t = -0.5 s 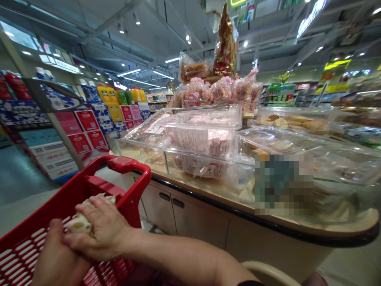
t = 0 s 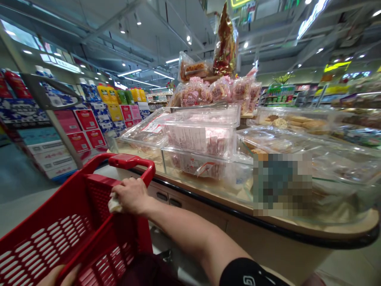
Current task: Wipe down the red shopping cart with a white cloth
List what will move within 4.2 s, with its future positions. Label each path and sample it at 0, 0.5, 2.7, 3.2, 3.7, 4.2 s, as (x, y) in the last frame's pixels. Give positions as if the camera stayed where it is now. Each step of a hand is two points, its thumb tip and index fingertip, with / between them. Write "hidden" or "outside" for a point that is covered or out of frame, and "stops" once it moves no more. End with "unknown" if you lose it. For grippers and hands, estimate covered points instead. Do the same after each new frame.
white cloth: (114, 204) (74, 256) (131, 183) (120, 199) (100, 225) (119, 205)
red shopping cart: hidden (44, 268) hidden hidden hidden outside
right hand: (115, 195)/(115, 190) (69, 257)/(76, 246) (136, 184)/(132, 178) (119, 200)/(116, 195) (113, 217)/(106, 213) (125, 211)/(112, 210)

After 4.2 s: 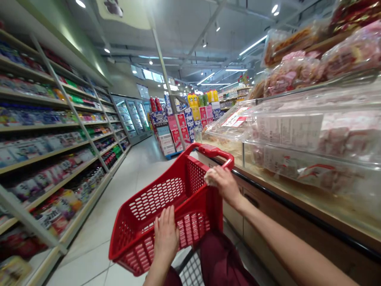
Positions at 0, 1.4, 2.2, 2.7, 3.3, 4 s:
white cloth: (210, 177) (208, 177) (218, 204) (216, 197) (211, 176) (212, 176)
left hand: (173, 224)/(173, 206) (174, 231)/(172, 211) (174, 232)/(173, 210) (173, 232)/(172, 210) (171, 234)/(172, 212) (171, 235)/(173, 212)
right hand: (214, 183)/(206, 179) (213, 186)/(204, 183) (225, 205)/(217, 196) (225, 203)/(218, 192) (217, 178)/(208, 174) (217, 175)/(210, 174)

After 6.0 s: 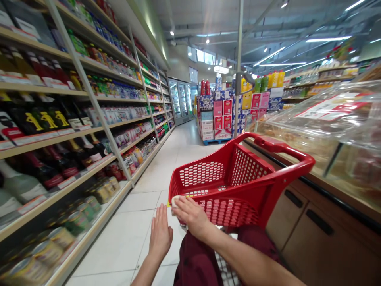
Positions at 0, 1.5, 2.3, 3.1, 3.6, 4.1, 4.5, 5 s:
white cloth: (177, 203) (237, 194) (269, 193) (265, 169) (269, 167) (262, 172) (268, 169) (256, 179)
red shopping cart: (232, 187) (227, 185) (226, 187) (224, 187) stops
left hand: (165, 229)/(166, 208) (214, 210)/(218, 191) (230, 209)/(237, 188) (230, 208)/(235, 187) (230, 210)/(235, 188) (230, 211)/(235, 188) (230, 210)/(235, 188) (255, 188)/(253, 171)
right hand: (180, 223)/(176, 218) (243, 208)/(236, 201) (278, 201)/(267, 191) (273, 171)/(266, 162) (282, 170)/(272, 165) (279, 175)/(267, 169) (280, 175)/(268, 168) (262, 190)/(254, 170)

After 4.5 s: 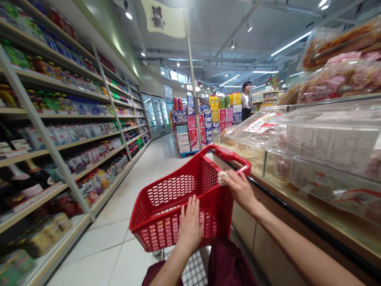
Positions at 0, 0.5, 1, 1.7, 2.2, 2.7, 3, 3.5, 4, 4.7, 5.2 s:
white cloth: (223, 178) (214, 189) (181, 211) (180, 212) (170, 214) (156, 222) (179, 212) (163, 218) (154, 222) (181, 212) (171, 217)
left hand: (194, 225)/(198, 200) (213, 198)/(211, 182) (181, 208)/(185, 199) (169, 216)/(174, 207) (162, 218)/(167, 208) (154, 221)/(158, 212) (168, 216)/(172, 206) (159, 219)/(163, 209) (158, 218)/(161, 208) (170, 216)/(175, 204) (166, 217)/(170, 206)
right hand: (231, 182)/(223, 177) (219, 199)/(211, 181) (226, 190)/(218, 180) (219, 193)/(212, 186) stops

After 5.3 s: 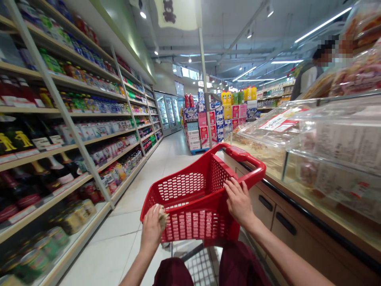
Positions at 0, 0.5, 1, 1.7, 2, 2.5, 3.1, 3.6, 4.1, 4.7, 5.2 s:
white cloth: (163, 218) (184, 203) (229, 179) (238, 177) (243, 212) (236, 206) (206, 203) (170, 231) (159, 245) (138, 240) (166, 231)
left hand: (162, 216)/(166, 204) (182, 216)/(181, 197) (175, 223)/(176, 204) (176, 223)/(176, 203) (175, 224)/(176, 203) (175, 222)/(174, 203) (168, 231)/(171, 209) (148, 242)/(153, 217) (169, 258)/(171, 253) (134, 240)/(148, 238) (144, 255)/(143, 240)
right hand: (231, 195)/(224, 184) (183, 219)/(182, 204) (228, 188)/(222, 183) (248, 183)/(237, 177) (257, 214)/(246, 203) (245, 214)/(235, 203) (215, 215)/(205, 208) (171, 237)/(161, 235) (167, 241)/(160, 239) (138, 250)/(133, 243) (159, 248)/(154, 245)

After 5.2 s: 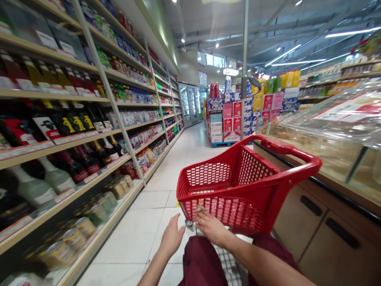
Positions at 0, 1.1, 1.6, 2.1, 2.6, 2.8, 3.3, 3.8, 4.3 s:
white cloth: (200, 210) (239, 205) (240, 174) (270, 169) (305, 158) (275, 168) (300, 158) (271, 171) (268, 171)
left hand: (181, 225)/(179, 213) (211, 211)/(217, 193) (214, 207)/(219, 190) (212, 211)/(218, 190) (212, 210)/(218, 190) (210, 210)/(218, 191) (209, 211)/(218, 191) (213, 212)/(219, 191) (214, 211)/(220, 192)
right hand: (196, 222)/(190, 219) (231, 214)/(225, 208) (238, 196)/(231, 189) (280, 175)/(269, 170) (295, 169)/(287, 162) (286, 175)/(274, 167) (289, 172)/(278, 163) (281, 179)/(267, 171) (263, 183)/(253, 175)

